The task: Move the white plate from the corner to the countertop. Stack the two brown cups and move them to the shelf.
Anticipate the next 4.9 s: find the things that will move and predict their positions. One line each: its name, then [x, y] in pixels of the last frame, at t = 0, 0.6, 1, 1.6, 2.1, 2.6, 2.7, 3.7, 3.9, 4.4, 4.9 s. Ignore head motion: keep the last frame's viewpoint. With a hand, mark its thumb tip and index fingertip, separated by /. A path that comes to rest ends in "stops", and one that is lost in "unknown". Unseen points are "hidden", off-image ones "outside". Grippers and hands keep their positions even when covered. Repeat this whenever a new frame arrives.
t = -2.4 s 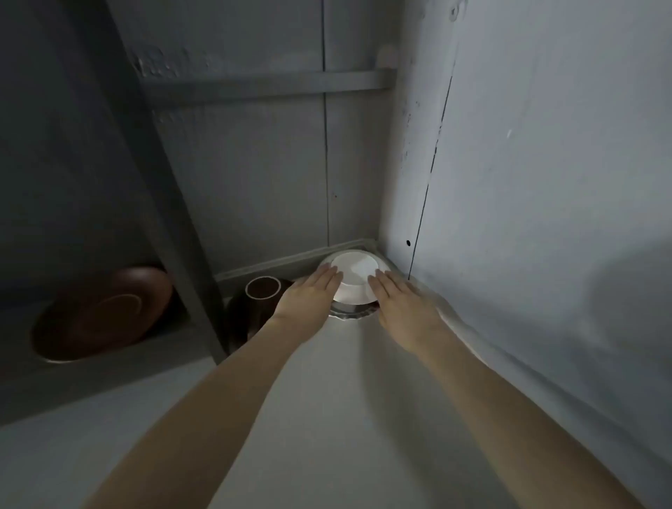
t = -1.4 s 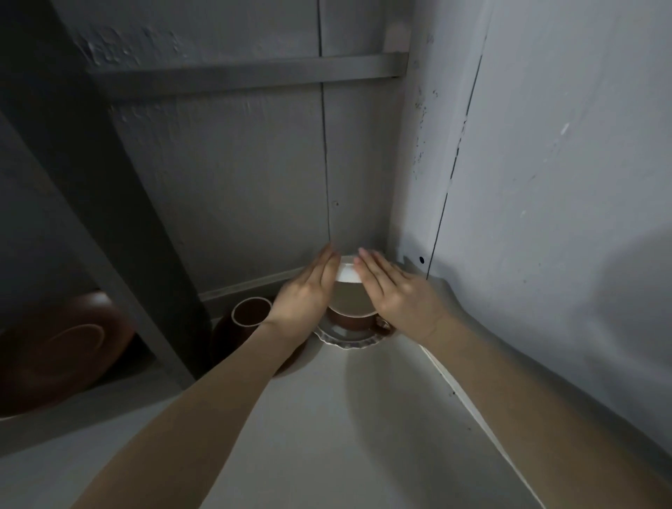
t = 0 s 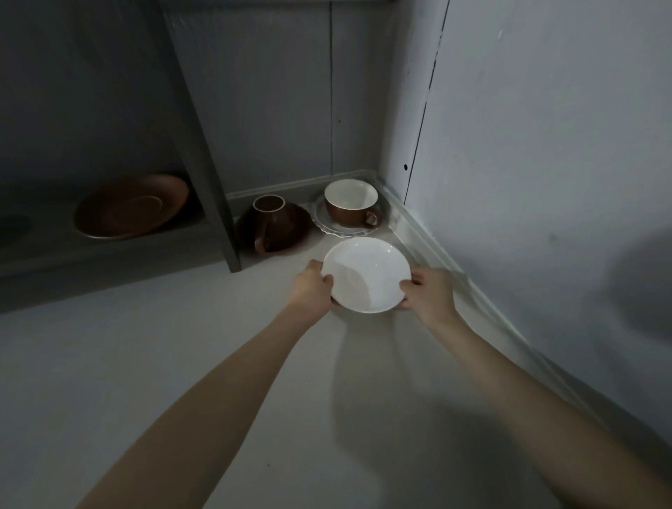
white saucer: [365, 275] [372, 293] stops
brown cup with white inside: [271, 219] [271, 219] [271, 219] [271, 219] [272, 218] [280, 210] [283, 205] [289, 267] [285, 269] [280, 272] [280, 275]
brown cup with white inside: [351, 203] [351, 203] [351, 203] [351, 203] [351, 200] [351, 199] [351, 200] [350, 199] [351, 199] [347, 200] [285, 223]
left hand: [326, 275]/[322, 268] [330, 293]/[321, 292] [330, 293]/[318, 290] [275, 252]/[284, 230] [258, 245]/[264, 238] [274, 237]/[280, 228] [274, 235]/[279, 228] [254, 294]/[261, 305] [251, 298]/[258, 307] [244, 301]/[259, 312] [238, 296]/[248, 310]
right hand: [408, 289]/[397, 287] [413, 298]/[402, 290] [410, 297]/[402, 290] [373, 216]/[383, 203] [367, 207]/[372, 212] [370, 207]/[372, 215] [370, 207]/[372, 215] [369, 205]/[372, 216] [370, 205]/[369, 216] [369, 209]/[365, 219] [322, 209]/[330, 226]

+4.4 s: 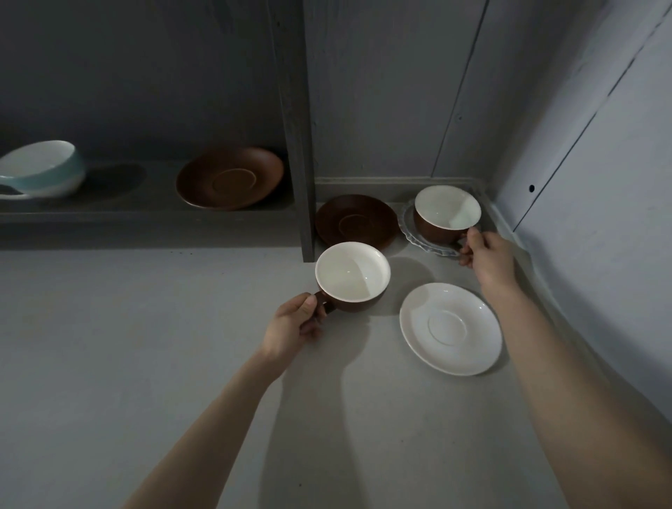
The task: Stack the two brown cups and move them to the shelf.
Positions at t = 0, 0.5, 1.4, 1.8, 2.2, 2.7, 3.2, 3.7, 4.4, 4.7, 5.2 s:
brown cup with white inside: [353, 276] [352, 279] [351, 295] [352, 297] [353, 297] [354, 297] [354, 297] [330, 290] [187, 209] [146, 183] [133, 177]
brown cup with white inside: [446, 214] [374, 229] [349, 257] [349, 257] [350, 259] [351, 258] [350, 258] [324, 244] [166, 150] [128, 126] [119, 131]
left hand: [311, 299]/[324, 316] [306, 292]/[314, 311] [306, 288]/[314, 305] [304, 289]/[317, 302] [305, 287]/[319, 300] [316, 290]/[320, 299] [313, 294]/[321, 302] [276, 289]/[280, 308] [95, 211]/[83, 242] [53, 180]/[31, 208] [73, 179]/[61, 198]
right hand: [470, 229]/[463, 240] [419, 222]/[424, 245] [384, 223]/[398, 247] [385, 231]/[391, 250] [422, 235]/[414, 234] [363, 313]/[371, 271] [356, 313]/[367, 277] [332, 306]/[349, 252] [184, 226]/[201, 163] [145, 191]/[161, 145] [136, 176]/[150, 143]

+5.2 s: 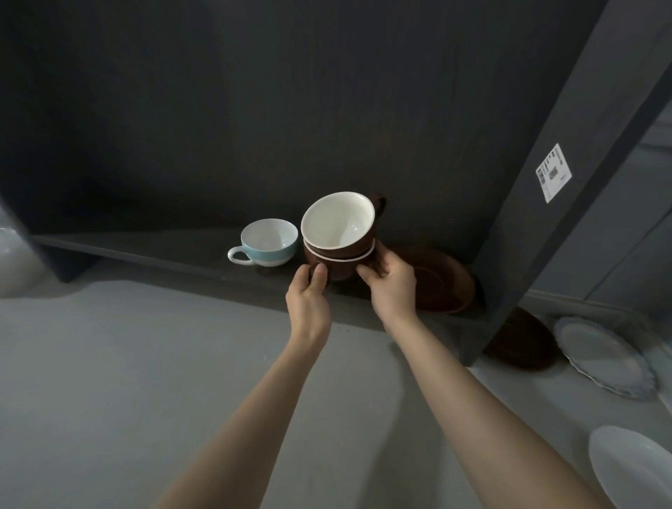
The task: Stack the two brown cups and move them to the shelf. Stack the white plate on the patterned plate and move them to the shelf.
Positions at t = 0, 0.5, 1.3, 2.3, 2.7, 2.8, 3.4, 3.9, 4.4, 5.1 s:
white saucer: [636, 472] [636, 472] [636, 472] [636, 472] [636, 472] [636, 472] [636, 472] [644, 491] [645, 434] [632, 363]
left hand: [318, 266]/[319, 286] [325, 265]/[330, 283] [325, 258]/[332, 273] [391, 329]/[385, 312] [516, 377]/[506, 364] [539, 380]/[527, 371] [603, 401]/[570, 405] [604, 434]/[588, 432] [610, 414]/[598, 425] [577, 357]/[579, 364]
right hand: [359, 269]/[370, 240] [361, 267]/[372, 239] [356, 259]/[371, 234] [460, 326]/[457, 308] [604, 386]/[591, 371] [631, 397]/[617, 384] [661, 412]/[657, 417] [636, 430]/[636, 438] [671, 413]/[664, 425] [658, 387]/[658, 403]

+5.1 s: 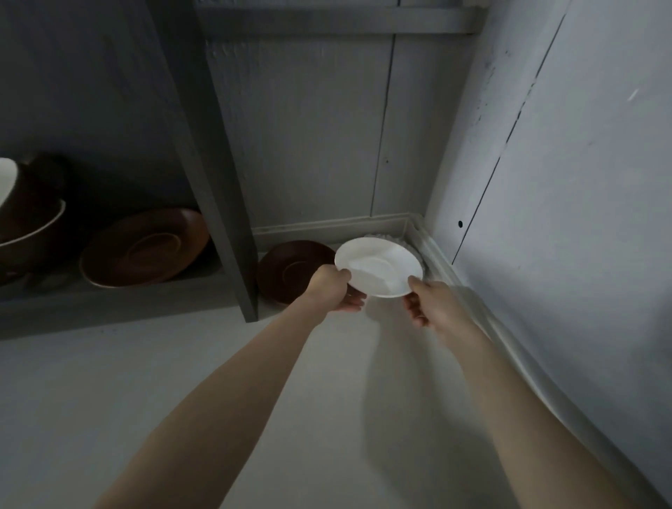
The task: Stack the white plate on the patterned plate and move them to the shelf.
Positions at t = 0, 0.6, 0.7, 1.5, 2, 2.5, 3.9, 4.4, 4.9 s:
white saucer: [378, 267] [385, 255] [386, 255] [385, 264] [384, 264] [384, 263] [298, 266] stops
patterned scalloped plate: [394, 240] [394, 240] [394, 240] [394, 240] [394, 240] [384, 291] [300, 293] [304, 296] [304, 298]
dark brown saucer: [295, 271] [295, 271] [295, 271] [295, 271] [295, 271] [295, 271] [295, 271] [295, 271] [304, 304]
left hand: [344, 276]/[353, 281] [355, 260]/[347, 274] [357, 262]/[348, 273] [351, 265]/[344, 260] [359, 282]/[362, 302] [364, 293]/[368, 290] [293, 300]/[299, 301] [292, 302]/[297, 311] [290, 298]/[303, 306]
right hand: [409, 280]/[404, 295] [416, 267]/[409, 287] [417, 270]/[412, 286] [418, 279]/[417, 288] [414, 287]/[411, 302] [405, 286]/[400, 288] [340, 271]/[341, 274] [344, 273]/[349, 275] [343, 260]/[342, 270]

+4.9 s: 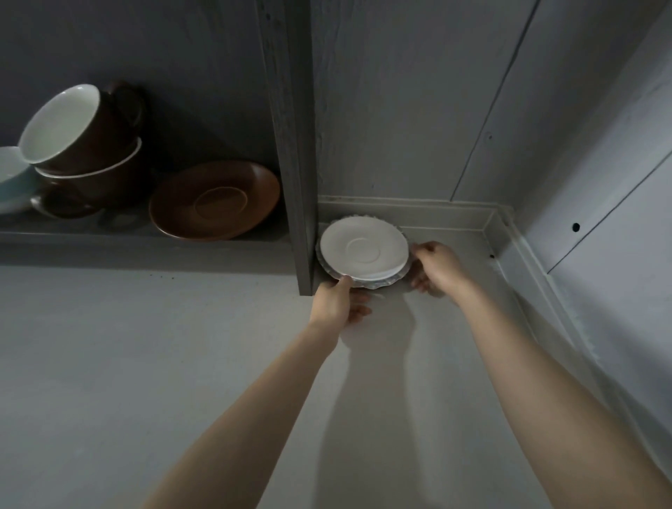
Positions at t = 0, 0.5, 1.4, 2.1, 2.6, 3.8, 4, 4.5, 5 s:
white saucer: [363, 248] [373, 263] [382, 304] [322, 351] [191, 266] [195, 190] [199, 189] [204, 186] [212, 185]
patterned scalloped plate: [364, 281] [374, 300] [383, 349] [326, 410] [206, 326] [206, 227] [210, 227] [212, 227] [219, 226]
dark brown saucer: [364, 288] [373, 305] hidden [294, 479] [126, 378] [159, 237] [165, 236] [167, 235] [179, 234]
left hand: [350, 278]/[362, 289] [346, 285]/[349, 296] [336, 311]/[336, 318] [255, 353]/[251, 369] [108, 267]/[129, 287] [140, 188]/[143, 205] [144, 189]/[148, 208] [153, 185]/[162, 209] [155, 191]/[163, 201]
right hand: [412, 246]/[409, 257] [413, 273]/[416, 284] [425, 313]/[438, 326] [394, 356]/[410, 384] [282, 277]/[284, 302] [264, 199]/[260, 216] [266, 199]/[265, 211] [268, 197]/[244, 217] [267, 189]/[257, 213]

